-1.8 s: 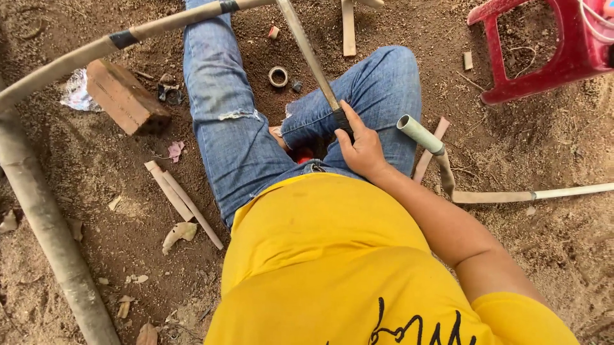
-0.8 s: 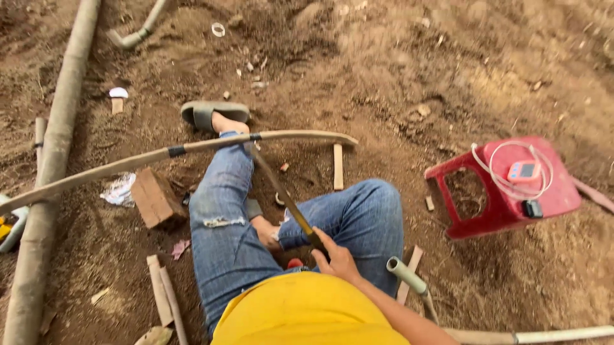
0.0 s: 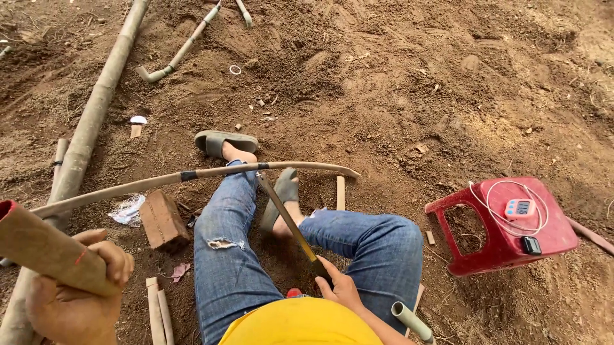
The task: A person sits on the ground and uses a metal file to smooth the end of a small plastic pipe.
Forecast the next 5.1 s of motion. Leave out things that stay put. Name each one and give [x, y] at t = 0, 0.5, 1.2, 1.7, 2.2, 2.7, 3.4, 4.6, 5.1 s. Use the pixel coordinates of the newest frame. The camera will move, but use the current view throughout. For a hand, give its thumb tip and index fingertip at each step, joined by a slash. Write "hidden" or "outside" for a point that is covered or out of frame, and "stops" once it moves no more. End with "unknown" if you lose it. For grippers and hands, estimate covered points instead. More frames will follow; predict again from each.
thin metal blade with black handle: [294, 228] [318, 227] [318, 224] [330, 229] [329, 153] [308, 161] [304, 172] [299, 177] [293, 184]
short brown plastic pipe: [58, 253] [69, 223] [96, 72] [277, 90] [308, 132] [293, 148] [294, 167] [275, 160] [271, 161]
left hand: [52, 262]/[101, 236] [72, 241]/[106, 220] [108, 99]/[116, 84] [280, 113]/[280, 103] [302, 139]/[296, 140] [287, 151]/[280, 154] [290, 169]/[280, 178] [275, 169]/[269, 177] [271, 166]/[263, 175]
right hand: [320, 282]/[318, 257] [331, 274]/[332, 253] [333, 271]/[331, 252] [350, 272]/[350, 257] [344, 202]/[346, 179] [331, 208]/[327, 182] [329, 212]/[322, 188] [331, 222]/[324, 200] [323, 228]/[314, 207]

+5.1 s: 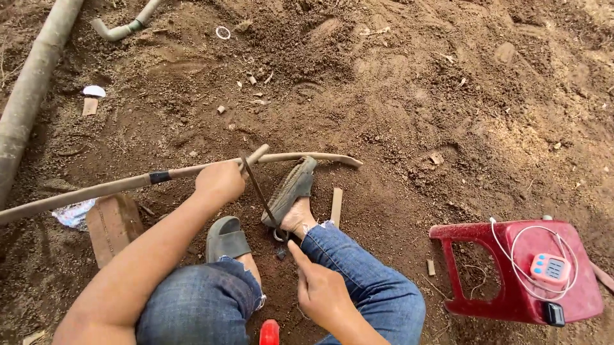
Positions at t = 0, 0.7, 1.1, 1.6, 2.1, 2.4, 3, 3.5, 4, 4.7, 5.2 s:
thin metal blade with black handle: [269, 211] [287, 206] [309, 204] [289, 201] [277, 189] [272, 187] [272, 192] [270, 202] [288, 186] [283, 213] [274, 204]
short brown plastic pipe: [245, 165] [256, 159] [258, 154] [262, 158] [267, 170] [267, 176] [268, 179] [256, 175] [254, 163] [257, 151] [248, 146]
left hand: [244, 173]/[233, 182] [251, 171]/[244, 175] [256, 164]/[242, 163] [253, 173]/[249, 168] [255, 177]/[251, 182] [257, 182]/[247, 187] [259, 186]/[251, 191] [242, 181]/[239, 188] [245, 175]/[241, 178] [238, 142]/[241, 169] [233, 140]/[233, 165]
right hand: [303, 275]/[293, 245] [324, 272]/[316, 249] [326, 276]/[328, 244] [319, 264]/[314, 233] [305, 234]/[296, 204] [302, 241]/[293, 210] [304, 245]/[294, 214] [300, 250]/[291, 219] [322, 239]/[315, 209] [309, 264]/[303, 242] [297, 251]/[293, 230]

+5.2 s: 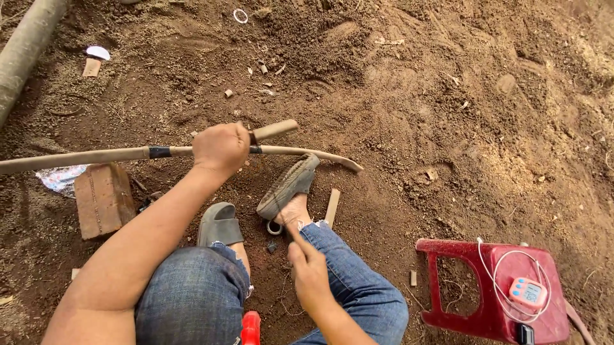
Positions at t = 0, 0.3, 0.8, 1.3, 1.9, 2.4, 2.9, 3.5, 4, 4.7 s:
thin metal blade with black handle: [275, 197] [279, 179] [271, 192] [282, 187] [281, 191] [284, 183] [288, 179] [290, 180] [285, 181] [280, 199]
short brown plastic pipe: [257, 135] [274, 149] [257, 134] [273, 154] [274, 159] [276, 159] [281, 162] [286, 164] [280, 165] [270, 161]
left hand: [244, 126]/[238, 152] [256, 135]/[247, 161] [245, 127]/[241, 154] [258, 143]/[251, 164] [261, 139]/[246, 163] [261, 138]/[251, 164] [271, 162]/[267, 166] [270, 176]/[267, 177] [263, 171]/[255, 173] [256, 170]/[247, 172]
right hand: [292, 247]/[290, 226] [293, 237]/[290, 218] [294, 248]/[289, 226] [296, 233]/[292, 214] [292, 238]/[288, 217] [297, 238]/[293, 215] [303, 236]/[298, 215] [300, 237]/[299, 215] [301, 241]/[298, 219] [298, 242]/[294, 220]

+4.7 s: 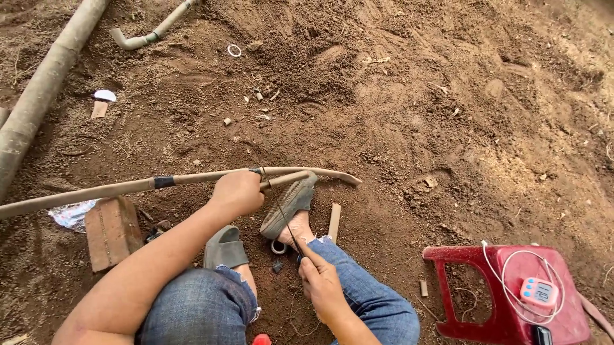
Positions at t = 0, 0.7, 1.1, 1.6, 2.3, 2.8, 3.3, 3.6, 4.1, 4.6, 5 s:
thin metal blade with black handle: [284, 218] [282, 214] [275, 216] [279, 213] [271, 213] [270, 215] [270, 219] [275, 210] stops
short brown plastic pipe: [272, 183] [274, 189] [258, 169] [264, 173] [247, 161] [246, 164] [248, 169] [267, 185] [262, 177] [270, 198] [270, 196]
left hand: [259, 192]/[251, 196] [255, 190]/[251, 196] [250, 185]/[243, 194] [250, 177]/[240, 187] [239, 172]/[229, 180] [237, 176]/[232, 184] [242, 181]/[233, 189] [246, 189]/[241, 197] [244, 189]/[242, 192] [249, 201]/[245, 205] [249, 198]/[245, 203]
right hand: [304, 259]/[299, 238] [298, 257]/[295, 238] [297, 265]/[292, 245] [299, 266]/[294, 246] [299, 271]/[292, 251] [296, 267]/[290, 247] [296, 269]/[290, 250] [293, 259]/[288, 239] stops

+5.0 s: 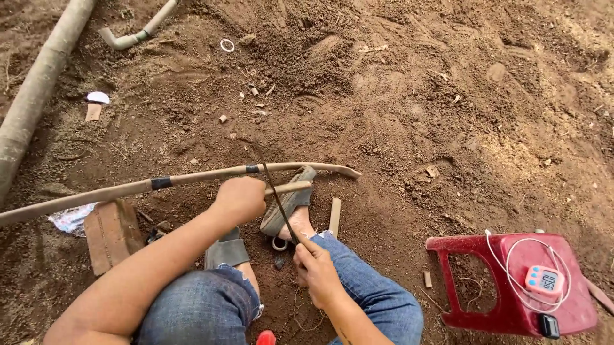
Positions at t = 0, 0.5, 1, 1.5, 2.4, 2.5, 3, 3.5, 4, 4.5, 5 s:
thin metal blade with black handle: [280, 205] [280, 204] [279, 207] [277, 202] [286, 228] [278, 232] [276, 232] [283, 227] [283, 217] [278, 216] [273, 216]
short brown plastic pipe: [273, 190] [274, 190] [272, 189] [270, 187] [271, 195] [253, 176] [251, 178] [266, 190] [271, 186] [266, 185] [253, 169]
left hand: [252, 193]/[248, 197] [253, 195]/[249, 200] [257, 194]/[249, 201] [253, 188]/[246, 195] [257, 200]/[247, 201] [250, 196]/[240, 197] [247, 189]/[228, 201] [254, 194]/[239, 201] [255, 193]/[247, 195] [250, 190]/[246, 196] [242, 183]/[241, 190]
right hand: [297, 250]/[291, 230] [298, 252]/[292, 233] [297, 254]/[291, 233] [296, 253]/[292, 234] [302, 271]/[294, 251] [304, 280]/[295, 258] [298, 277]/[288, 255] [296, 263]/[288, 242] [298, 258]/[291, 238] [296, 261]/[290, 240] [300, 271]/[293, 251]

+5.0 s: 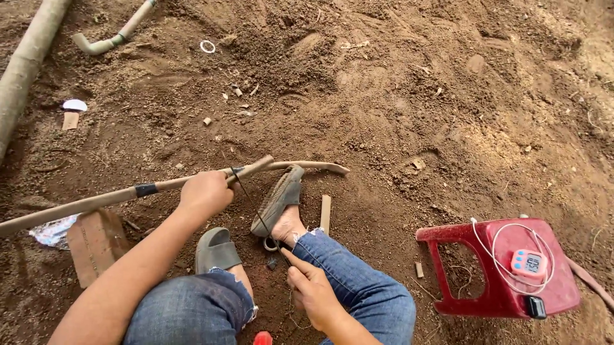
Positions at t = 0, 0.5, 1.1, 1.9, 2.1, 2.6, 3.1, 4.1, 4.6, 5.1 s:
thin metal blade with black handle: [261, 220] [255, 223] [258, 212] [259, 217] [257, 216] [252, 220] [264, 222] [333, 205] [327, 217] [323, 205]
short brown plastic pipe: [238, 175] [229, 173] [249, 190] [243, 183] [243, 182] [233, 184] [256, 205] [326, 197] [321, 208] [318, 191]
reddish-brown brick: [97, 247] [97, 247] [97, 247] [97, 247] [97, 247] [97, 247] [97, 247] [116, 223] [114, 229] [147, 265]
left hand: [228, 189]/[227, 197] [223, 185]/[220, 193] [235, 199]/[229, 205] [227, 198]/[224, 202] [225, 199]/[223, 203] [219, 191]/[217, 198] [246, 215]/[238, 214] [149, 235]/[99, 244] [141, 245]/[94, 242] [158, 287]/[118, 276]
right hand: [291, 272]/[283, 253] [286, 267]/[280, 248] [285, 267]/[279, 248] [281, 260]/[276, 241] [281, 259]/[276, 240] [283, 268]/[276, 249] [285, 264]/[279, 243] [357, 259]/[349, 238] [355, 268]/[347, 247] [344, 260]/[337, 237]

